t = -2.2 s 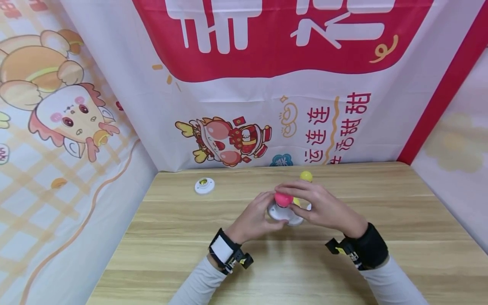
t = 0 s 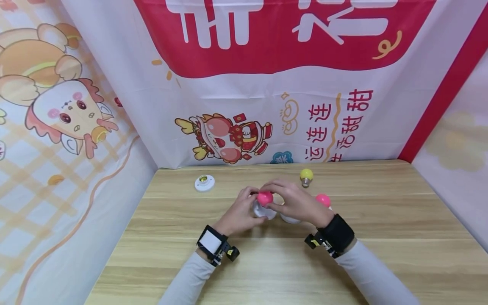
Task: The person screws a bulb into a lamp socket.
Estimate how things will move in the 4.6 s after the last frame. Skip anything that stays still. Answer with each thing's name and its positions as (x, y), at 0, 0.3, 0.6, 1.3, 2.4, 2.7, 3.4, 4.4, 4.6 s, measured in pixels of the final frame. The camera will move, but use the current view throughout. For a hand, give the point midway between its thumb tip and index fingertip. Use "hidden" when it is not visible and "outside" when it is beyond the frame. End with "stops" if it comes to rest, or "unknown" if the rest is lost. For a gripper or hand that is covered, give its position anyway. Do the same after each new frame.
white lamp socket: (204, 182) (204, 182) (204, 182) (204, 182) (204, 182) (207, 182) (208, 185) (214, 187) (216, 187)
left hand: (263, 207) (263, 208) (262, 210) (255, 204) (204, 178) (204, 181) (204, 186) (211, 188) (215, 189)
right hand: (259, 200) (260, 201) (260, 203) (272, 190) (303, 173) stops

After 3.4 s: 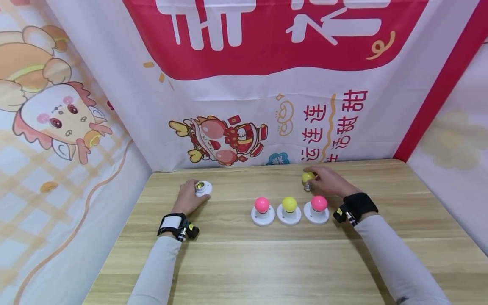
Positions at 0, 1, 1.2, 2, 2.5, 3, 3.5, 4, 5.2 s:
white lamp socket: (202, 188) (208, 190) (211, 190) (227, 195) (234, 196) (244, 201) (259, 207) (269, 211) (271, 217)
yellow bulb: (307, 178) (307, 174) (306, 174) (298, 179) (292, 182) (288, 184) (283, 187) (278, 192) (275, 202)
left hand: (200, 188) (207, 190) (211, 191) (227, 195) (234, 197) (244, 202) (258, 208) (268, 211) (272, 212)
right hand: (303, 175) (301, 175) (299, 174) (289, 180) (283, 184) (280, 186) (275, 189) (271, 195) (269, 202)

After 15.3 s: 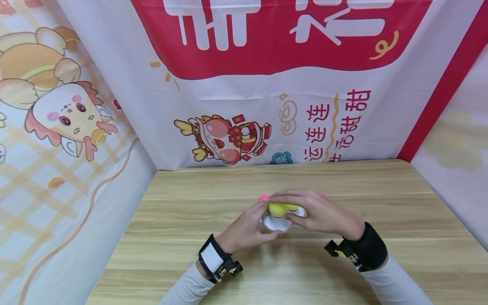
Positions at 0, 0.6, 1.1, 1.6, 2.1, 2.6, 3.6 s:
white lamp socket: (277, 222) (276, 219) (273, 217) (266, 214) (249, 209) (241, 213) (241, 216)
yellow bulb: (278, 208) (277, 205) (275, 202) (266, 198) (250, 195) (239, 200) (238, 204)
left hand: (278, 216) (277, 215) (276, 213) (266, 209) (249, 206) (240, 207) (240, 209)
right hand: (273, 209) (271, 207) (269, 205) (263, 200) (246, 196) (235, 201) (235, 204)

